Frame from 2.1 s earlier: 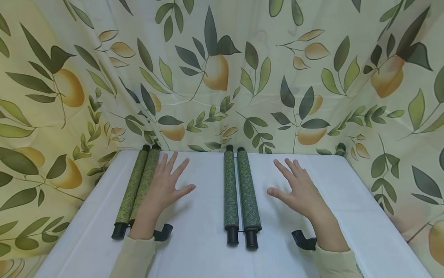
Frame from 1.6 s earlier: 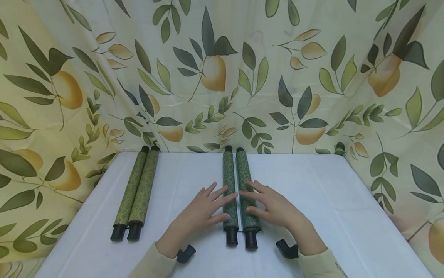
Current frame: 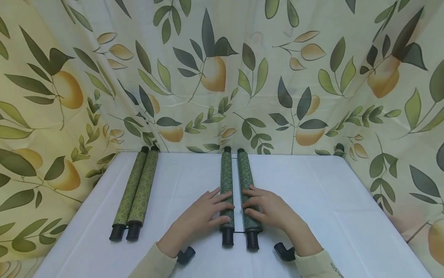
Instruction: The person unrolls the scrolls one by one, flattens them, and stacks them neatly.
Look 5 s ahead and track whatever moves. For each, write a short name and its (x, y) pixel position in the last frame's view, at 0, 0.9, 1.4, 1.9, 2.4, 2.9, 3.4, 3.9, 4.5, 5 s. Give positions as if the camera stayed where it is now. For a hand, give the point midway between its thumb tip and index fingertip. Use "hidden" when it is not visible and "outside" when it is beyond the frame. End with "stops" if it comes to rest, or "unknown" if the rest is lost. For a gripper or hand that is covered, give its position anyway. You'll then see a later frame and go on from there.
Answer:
left hand: (240, 212) (238, 209) (235, 209) (233, 206) (233, 204) (230, 205) (228, 203) (228, 201) (225, 200) (223, 200)
right hand: (251, 208) (254, 207) (254, 207) (255, 206) (256, 207) (260, 207) (261, 207) (263, 204) (264, 203) (266, 202)

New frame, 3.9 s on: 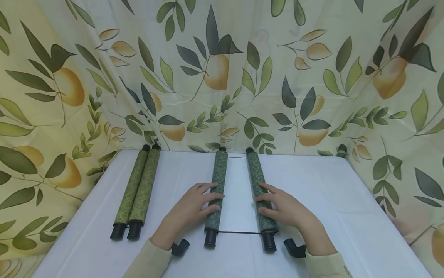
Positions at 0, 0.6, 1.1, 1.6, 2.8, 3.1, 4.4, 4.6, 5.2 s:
left hand: (230, 202) (227, 201) (225, 200) (224, 202) (220, 199) (219, 199) (216, 200) stops
right hand: (265, 205) (266, 203) (268, 203) (268, 202) (270, 203) (271, 203) (275, 200) stops

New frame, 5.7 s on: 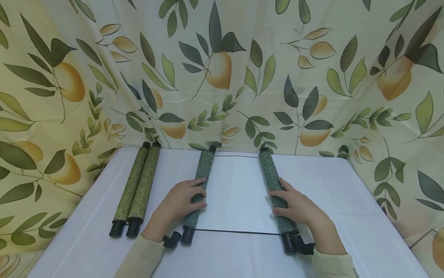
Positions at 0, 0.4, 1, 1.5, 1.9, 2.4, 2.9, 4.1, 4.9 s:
left hand: (214, 201) (212, 199) (210, 201) (204, 198) (202, 195) (201, 197) (196, 196) stops
right hand: (278, 201) (281, 202) (285, 204) (287, 204) (289, 203) (293, 203) (293, 204) (298, 199) (305, 204)

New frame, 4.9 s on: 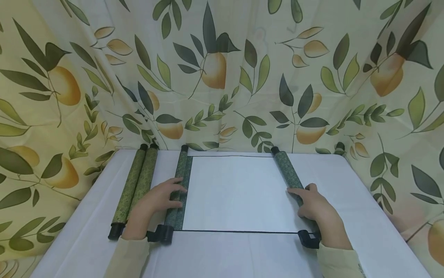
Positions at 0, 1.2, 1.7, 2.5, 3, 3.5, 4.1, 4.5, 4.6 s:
dark green patterned scroll: (235, 190) (239, 190) (241, 190) stops
left hand: (192, 198) (189, 197) (189, 196) (188, 196) (188, 196) (190, 196) (184, 191) (146, 182) (141, 182)
right hand: (303, 201) (312, 200) (316, 196) (322, 194) (326, 194) (318, 194) (299, 183) (215, 192) (203, 192)

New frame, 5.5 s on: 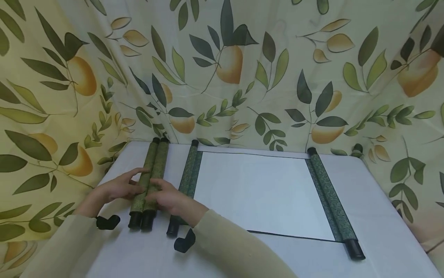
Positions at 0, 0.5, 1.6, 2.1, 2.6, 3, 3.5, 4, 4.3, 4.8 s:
yellow-green patterned scroll: (151, 178) (156, 178) (205, 170) (224, 168) (231, 171) (233, 175) stops
left hand: (155, 179) (162, 179) (211, 170) (231, 168) (236, 169) (238, 172) (238, 171) (237, 171) stops
right hand: (156, 188) (166, 183) (214, 179) (235, 173) (243, 174) (247, 173) (249, 171) (249, 170) stops

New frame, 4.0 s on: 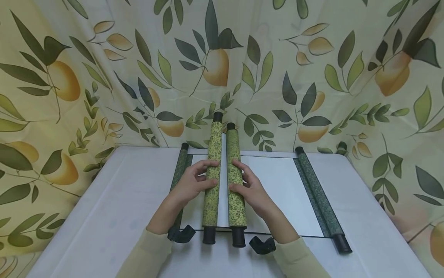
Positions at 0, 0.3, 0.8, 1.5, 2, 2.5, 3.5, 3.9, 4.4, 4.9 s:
left hand: (227, 172) (226, 171) (224, 170) (220, 169) (217, 168) (216, 168) (213, 166) (212, 165) (210, 164) (208, 164)
right hand: (239, 171) (241, 170) (241, 170) (244, 169) (244, 171) (249, 169) (251, 168) stops

